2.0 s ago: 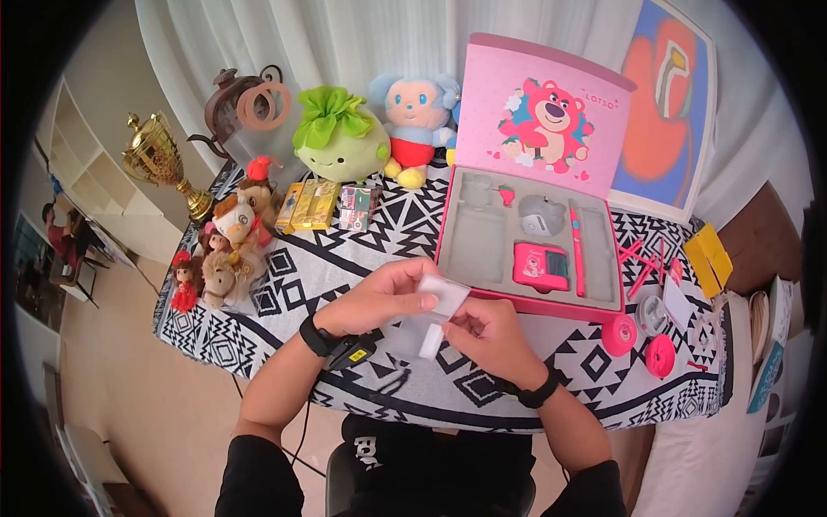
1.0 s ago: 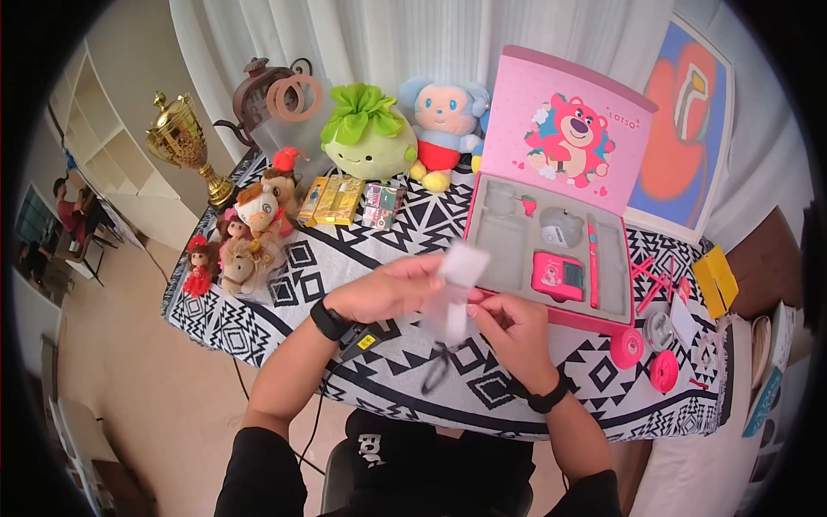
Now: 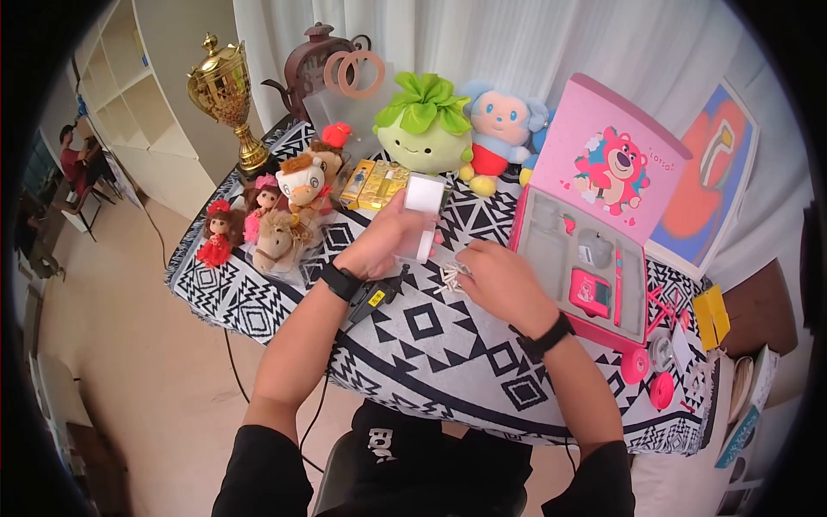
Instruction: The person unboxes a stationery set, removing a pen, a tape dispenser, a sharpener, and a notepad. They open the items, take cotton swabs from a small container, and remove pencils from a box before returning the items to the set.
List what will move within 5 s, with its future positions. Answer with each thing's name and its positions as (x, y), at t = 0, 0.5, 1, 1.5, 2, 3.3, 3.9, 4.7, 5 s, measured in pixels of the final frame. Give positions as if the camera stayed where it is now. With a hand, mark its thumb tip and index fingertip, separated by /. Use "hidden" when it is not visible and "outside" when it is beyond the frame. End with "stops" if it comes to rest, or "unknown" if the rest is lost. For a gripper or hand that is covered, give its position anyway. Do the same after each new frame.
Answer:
clear plastic flip-lid box: (419, 220) (422, 219) (428, 225) (434, 234) (441, 240) (435, 232) (442, 234) stops
small white swab stick: hidden hidden hidden hidden (469, 333) hidden (444, 267) (432, 268) (431, 268)
left hand: (431, 215)/(432, 197) (411, 189)/(440, 202) (420, 193)/(446, 207) (430, 201)/(449, 216) (435, 203)/(465, 226) (429, 224)/(454, 205) (435, 232)/(462, 212) stops
right hand: (463, 274)/(464, 263) (456, 282)/(454, 275) (465, 309)/(468, 305) (469, 333)/(474, 324) (479, 340)/(486, 338) (466, 329)/(468, 326) (449, 269)/(452, 268) (442, 270)/(441, 266) (467, 285)/(468, 279)

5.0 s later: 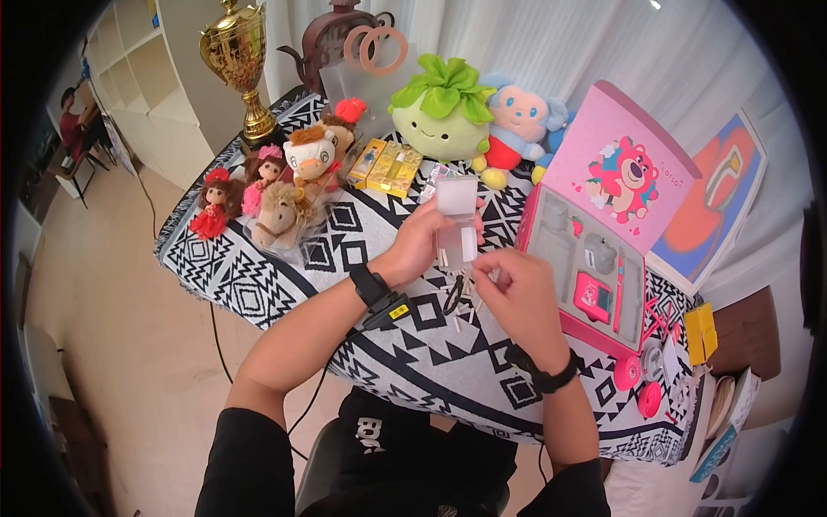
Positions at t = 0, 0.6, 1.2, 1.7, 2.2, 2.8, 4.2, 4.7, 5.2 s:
small white swab stick: hidden (475, 317) (450, 259) (446, 257) (445, 256) hidden hidden hidden hidden
right hand: (480, 279)/(482, 272) (478, 322)/(486, 326) (455, 264)/(463, 264) (487, 292)/(494, 296) (487, 301)/(492, 304) (459, 262)/(464, 265) (463, 266)/(469, 267) (477, 261)/(481, 263) (457, 308)/(464, 308)

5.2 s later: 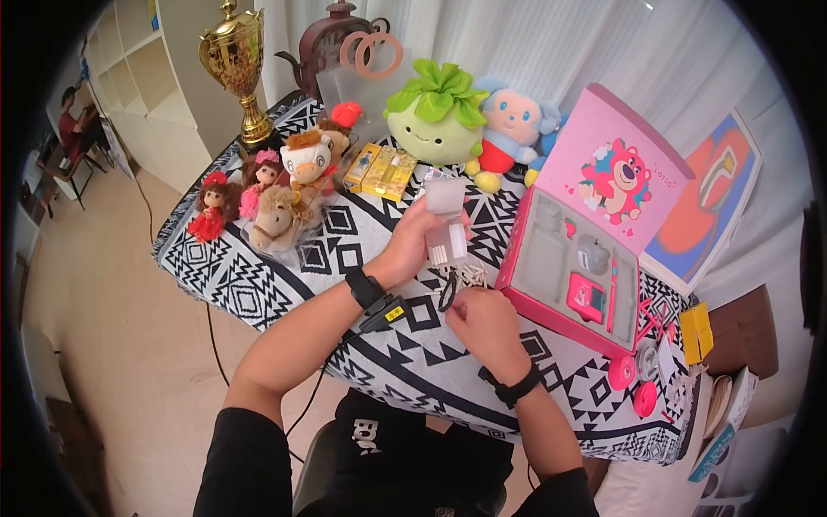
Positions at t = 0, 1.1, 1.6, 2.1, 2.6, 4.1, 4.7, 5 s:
right hand: (451, 309)/(458, 309) (457, 266)/(462, 266) (447, 264)/(456, 262) (473, 279)/(478, 275) (462, 313)/(466, 311) (466, 303)/(470, 300) (457, 256)/(465, 258) (459, 261)/(465, 262)

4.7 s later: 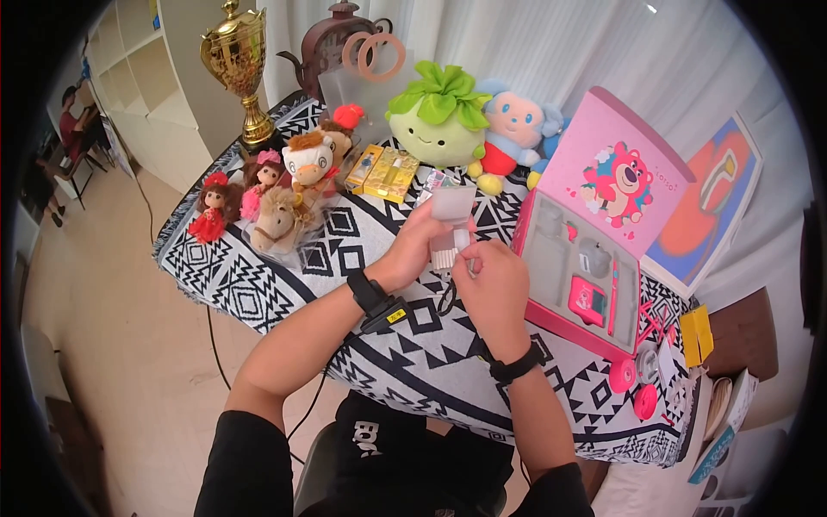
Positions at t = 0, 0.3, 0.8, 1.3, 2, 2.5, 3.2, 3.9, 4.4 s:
clear plastic flip-lid box: (450, 229) (451, 229) (448, 226) (437, 216) (448, 224) (449, 225) (448, 223) (442, 219) (450, 226)
left hand: (445, 226)/(468, 203) (446, 228)/(469, 205) (444, 220)/(467, 200) (435, 205)/(456, 190) (446, 218)/(465, 198) (447, 220)/(469, 199) (444, 220)/(464, 197) (439, 214)/(460, 193) (448, 220)/(466, 199)
right hand: (460, 259)/(468, 261) (461, 264)/(468, 265) (482, 258)/(483, 251) (484, 268)/(486, 269) (466, 253)/(470, 253) (468, 257)/(471, 250) (494, 247)/(493, 242) (489, 257)/(490, 259) (462, 252)/(468, 250)

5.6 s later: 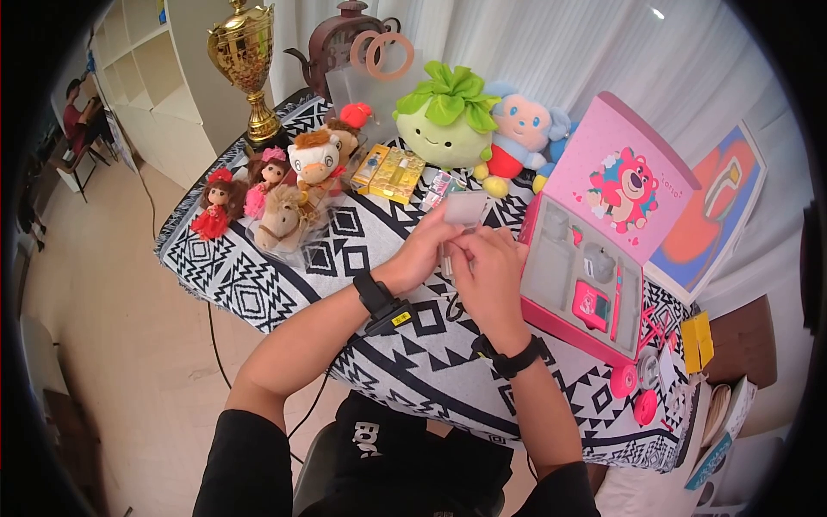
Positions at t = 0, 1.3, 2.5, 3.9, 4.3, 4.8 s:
clear plastic flip-lid box: (461, 229) (450, 224) (445, 221) (447, 223) (451, 225) (456, 228)
left hand: (457, 224)/(476, 205) (448, 204)/(469, 199) (442, 197)/(465, 197) (445, 200)/(466, 199) (447, 205)/(467, 201) (457, 215)/(474, 203)
right hand: (454, 250)/(458, 249) (480, 257)/(484, 254) (485, 281)/(489, 283) (495, 277)/(491, 280) (493, 265)/(491, 262) (454, 246)/(457, 240)

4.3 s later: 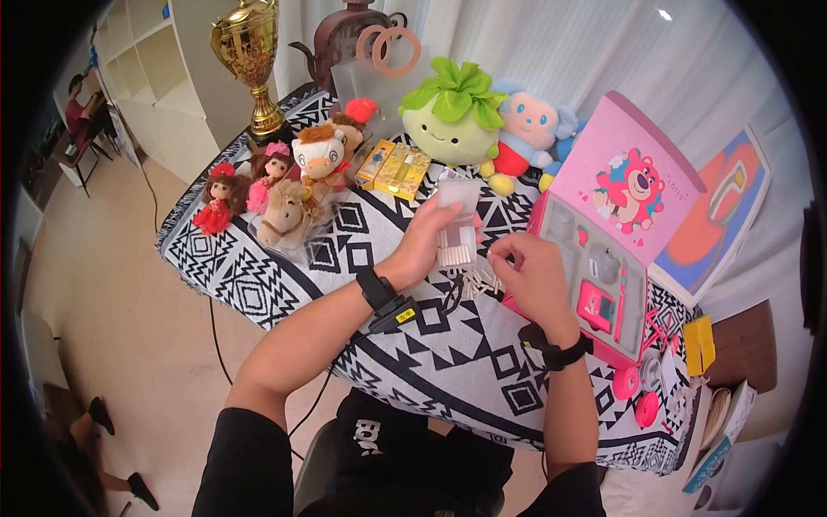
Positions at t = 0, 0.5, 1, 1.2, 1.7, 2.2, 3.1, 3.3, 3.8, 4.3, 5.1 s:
left hand: (453, 203)/(473, 198) (464, 212)/(480, 201) (457, 204)/(473, 199) (459, 204)/(474, 201) (457, 206)/(473, 199) (463, 211)/(478, 196) (472, 218)/(481, 216) (471, 220)/(481, 215) (468, 215)/(479, 208) (472, 220)/(485, 205) (473, 221)/(485, 206)
right hand: (499, 264)/(497, 261) (460, 244)/(463, 238) (511, 273)/(505, 272) (504, 270)/(504, 274) (506, 256)/(505, 248) (470, 245)/(471, 244) (501, 279)/(497, 279) (498, 275)/(496, 276) (505, 263)/(508, 258) (477, 245)/(480, 247) (477, 248)/(480, 249)

